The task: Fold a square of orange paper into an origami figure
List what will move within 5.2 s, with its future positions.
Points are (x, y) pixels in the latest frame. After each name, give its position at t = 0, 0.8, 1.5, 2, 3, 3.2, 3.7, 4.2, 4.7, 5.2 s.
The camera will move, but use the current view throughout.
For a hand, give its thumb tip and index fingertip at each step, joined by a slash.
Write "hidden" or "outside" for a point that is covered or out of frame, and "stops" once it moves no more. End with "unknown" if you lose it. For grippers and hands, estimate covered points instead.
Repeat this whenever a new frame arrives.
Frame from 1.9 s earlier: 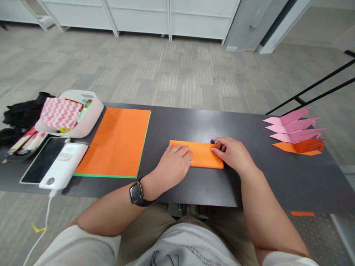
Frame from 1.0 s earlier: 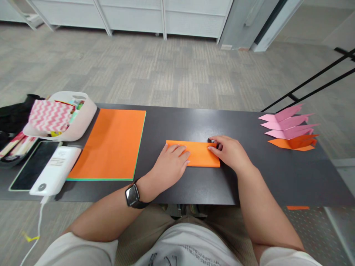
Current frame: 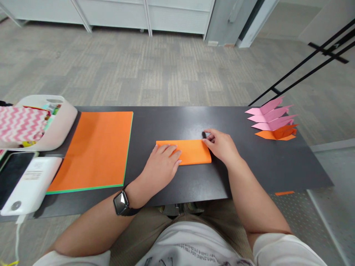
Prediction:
left hand: (178, 161)/(181, 154) (178, 159)/(182, 155) (178, 160)/(182, 155) (178, 160)/(181, 154) (178, 162)/(181, 155) (178, 162)/(181, 155) (178, 162)/(181, 155) (177, 163)/(180, 155) (187, 173)/(197, 168) (199, 182)/(202, 167)
right hand: (204, 140)/(202, 134) (206, 150)/(203, 142) (203, 159)/(201, 150) (203, 159)/(202, 150) (204, 158)/(202, 150) (204, 158)/(202, 150) (204, 159)/(202, 151) (206, 160)/(203, 151) stops

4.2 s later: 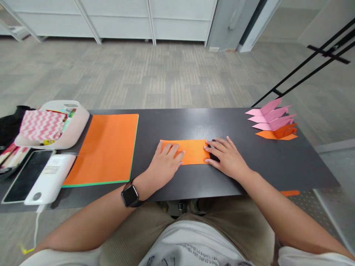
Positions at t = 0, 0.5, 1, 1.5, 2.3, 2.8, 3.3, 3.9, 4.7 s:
folded orange paper: (187, 151) (185, 149) (186, 149) (185, 149) (184, 151) (184, 152) (185, 152) (183, 151) (185, 143)
left hand: (180, 161)/(183, 154) (188, 170)/(198, 165) (201, 179)/(204, 165) (207, 185)/(205, 165) (172, 176)/(172, 168) (158, 174)/(153, 171) (177, 158)/(179, 152) (155, 155)/(159, 143) (190, 159)/(187, 160)
right hand: (207, 159)/(205, 150) (206, 159)/(203, 150) (206, 161)/(203, 150) (207, 159)/(203, 148) (207, 160)/(202, 149) (208, 160)/(203, 149) (208, 159)/(203, 150) (208, 160)/(203, 149) (214, 132)/(208, 128)

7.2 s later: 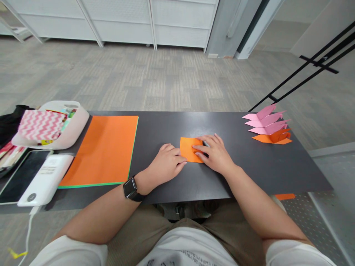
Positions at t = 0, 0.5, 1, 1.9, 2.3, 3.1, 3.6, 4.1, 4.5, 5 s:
left hand: (185, 163)/(185, 164) (182, 158)/(184, 155) (182, 159)/(184, 153) stops

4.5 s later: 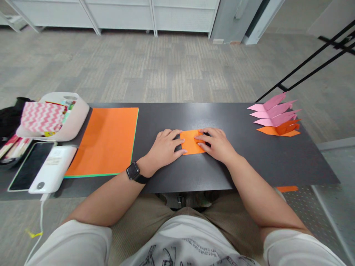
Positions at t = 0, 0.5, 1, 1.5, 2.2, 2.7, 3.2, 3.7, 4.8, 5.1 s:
left hand: (185, 151)/(185, 144) (185, 152)/(184, 143) (185, 153)/(184, 142) (184, 153)/(185, 143) (189, 154)/(200, 152) (207, 174)/(207, 153) stops
right hand: (200, 142)/(194, 139) (201, 144)/(195, 139) (205, 148)/(198, 139) (206, 148)/(199, 136) (205, 149)/(200, 134) (204, 142)/(202, 124) (203, 143)/(205, 123) (204, 138)/(207, 121) (207, 129)/(205, 121) (203, 140)/(201, 133)

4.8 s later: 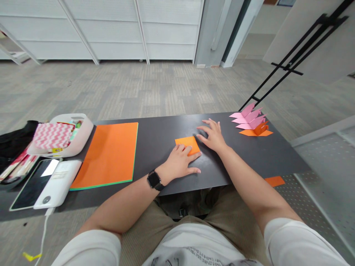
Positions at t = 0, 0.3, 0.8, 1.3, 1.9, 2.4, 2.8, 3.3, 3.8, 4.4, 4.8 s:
folded orange paper: (187, 144) (187, 144) (188, 144) (187, 148) (188, 147) (188, 148) (187, 147) (184, 146) (182, 146) (180, 146) (188, 140)
left hand: (201, 173)/(200, 154) (201, 174)/(200, 155) (198, 172)/(198, 155) (183, 165)/(184, 161) (181, 160)/(178, 148) (180, 161)/(177, 146) (179, 149)/(174, 140) (173, 146)/(172, 140) (168, 142)/(171, 140) (174, 139)/(173, 138) (181, 148)/(182, 142)
right hand: (198, 135)/(196, 129) (196, 145)/(194, 139) (198, 151)/(194, 139) (198, 151)/(193, 139) (199, 151)/(194, 139) (200, 153)/(194, 139) (200, 152)/(194, 139) (197, 152)/(191, 136) (194, 153)/(187, 134) (186, 152)/(182, 136) (197, 131)/(193, 129)

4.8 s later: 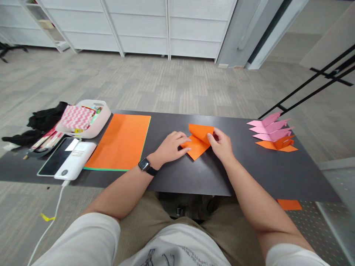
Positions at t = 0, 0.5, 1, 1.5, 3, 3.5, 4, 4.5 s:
folded orange paper: (197, 142) (195, 140) (188, 141) (188, 140) (189, 142) stops
left hand: (190, 148)/(191, 143) (185, 146)/(188, 142) (179, 147)/(189, 144) (185, 147)/(187, 146) (184, 154)/(186, 156) (185, 154)/(190, 152) (186, 150)/(191, 145) (188, 153)/(192, 148)
right hand: (208, 134)/(205, 131) (208, 140)/(212, 125) (207, 148)/(203, 132) (202, 147)/(198, 146) (201, 149)/(196, 143) (200, 146)/(196, 138) (197, 143)/(195, 133) (198, 143)/(194, 141)

